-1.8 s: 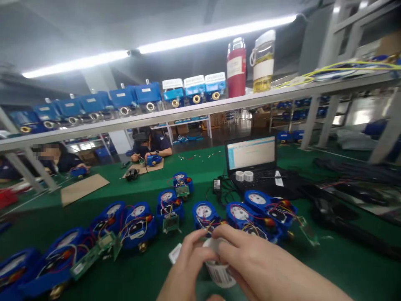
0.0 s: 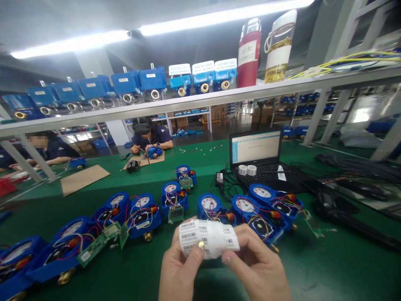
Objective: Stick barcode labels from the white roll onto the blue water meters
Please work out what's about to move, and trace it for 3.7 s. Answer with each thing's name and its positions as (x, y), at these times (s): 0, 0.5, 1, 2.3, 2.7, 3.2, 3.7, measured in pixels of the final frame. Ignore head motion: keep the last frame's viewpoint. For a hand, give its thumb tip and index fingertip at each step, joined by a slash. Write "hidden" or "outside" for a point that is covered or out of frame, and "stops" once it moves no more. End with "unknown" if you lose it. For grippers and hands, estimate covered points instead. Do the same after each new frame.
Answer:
white barcode label roll: (209, 237) (207, 237) (203, 237) (203, 237) (206, 251) stops
left hand: (201, 240)/(198, 222) (196, 236)/(190, 219) (198, 238)/(191, 220) (198, 236)/(191, 220) (207, 239)/(210, 231) (209, 239)/(210, 232) (210, 237)/(209, 231)
right hand: (222, 251)/(225, 257) (232, 241)/(225, 247) (230, 245)/(233, 243) (232, 245)/(231, 244) (237, 247)/(229, 245) (235, 249)/(229, 246) (241, 258)/(232, 257)

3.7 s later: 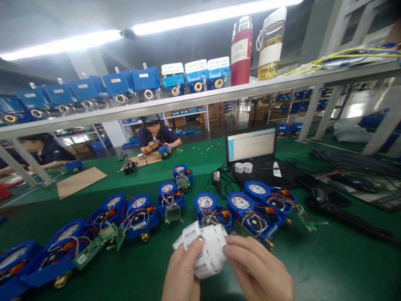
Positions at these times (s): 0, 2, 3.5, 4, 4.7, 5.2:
white barcode label roll: (205, 248) (188, 246) stops
green circuit board: (182, 181) (182, 181) (180, 168) stops
small barcode sticker: hidden (306, 167) (184, 182) stops
left hand: (203, 235)/(204, 229) (181, 208)/(177, 210) (180, 162)/(177, 169) (180, 162)/(179, 170) stops
right hand: (233, 254)/(224, 254) (303, 188)/(303, 174) (186, 180)/(188, 181) stops

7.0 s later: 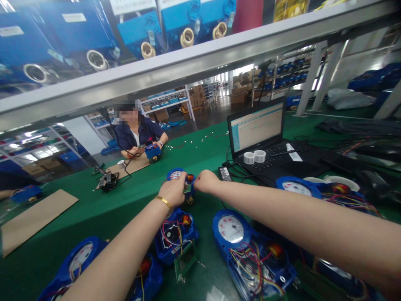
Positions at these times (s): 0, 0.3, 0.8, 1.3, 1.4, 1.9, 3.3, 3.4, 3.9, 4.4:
green circuit board: (187, 187) (188, 186) (187, 190) (184, 199) stops
green circuit board: hidden hidden hidden outside outside outside (34, 299) (32, 300) (44, 296) outside
left hand: (181, 193)/(186, 178) (189, 188)/(185, 177) (184, 207)/(190, 179) outside outside outside (14, 298)/outside (14, 299)/outside (34, 288)/outside outside
right hand: (194, 184)/(197, 185) (209, 171)/(204, 170) unknown

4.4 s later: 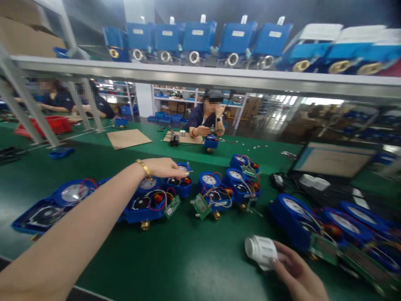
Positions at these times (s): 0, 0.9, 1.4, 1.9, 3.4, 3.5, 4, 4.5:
white barcode label roll: hidden (217, 282) (218, 282) (222, 279) (218, 286) (220, 286) (221, 287) (224, 289)
green circuit board: (184, 172) (186, 199) stops
left hand: (188, 174)/(179, 181) (214, 285)/(219, 270) (207, 283)/(216, 277) (205, 278)/(210, 268) (219, 286)/(217, 260) (218, 285)/(217, 263) (220, 289)/(217, 261) (227, 294)/(223, 266)

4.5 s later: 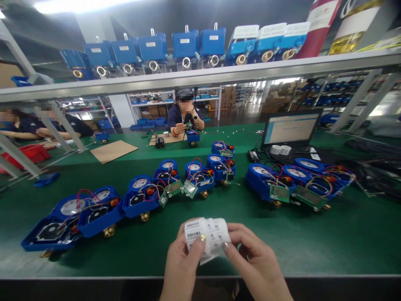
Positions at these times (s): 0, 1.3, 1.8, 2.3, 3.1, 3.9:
white barcode label roll: (207, 237) (212, 241) (208, 250) (208, 252) (208, 250) (212, 237)
left hand: (204, 235)/(205, 223) (207, 243)/(202, 223) (212, 246)/(209, 239) (211, 243)/(206, 238) (210, 242)/(208, 237) (209, 248)/(212, 234)
right hand: (225, 244)/(222, 250) (233, 241)/(231, 240) (234, 245)/(228, 239) (232, 248)/(228, 242) (238, 252)/(228, 241) (229, 241)/(230, 243)

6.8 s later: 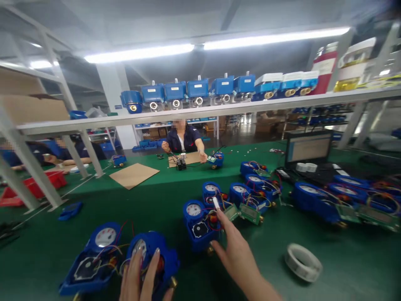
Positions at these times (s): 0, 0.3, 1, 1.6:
blue water meter: (199, 224) (194, 220) (188, 212) (171, 208)
blue water meter: hidden (146, 231) (146, 219) (146, 219)
small barcode sticker: (216, 203) (208, 203) (229, 192) (226, 185)
right hand: (221, 241)/(220, 213) (212, 236)/(209, 209) (231, 223)/(231, 196) (227, 218)/(226, 190)

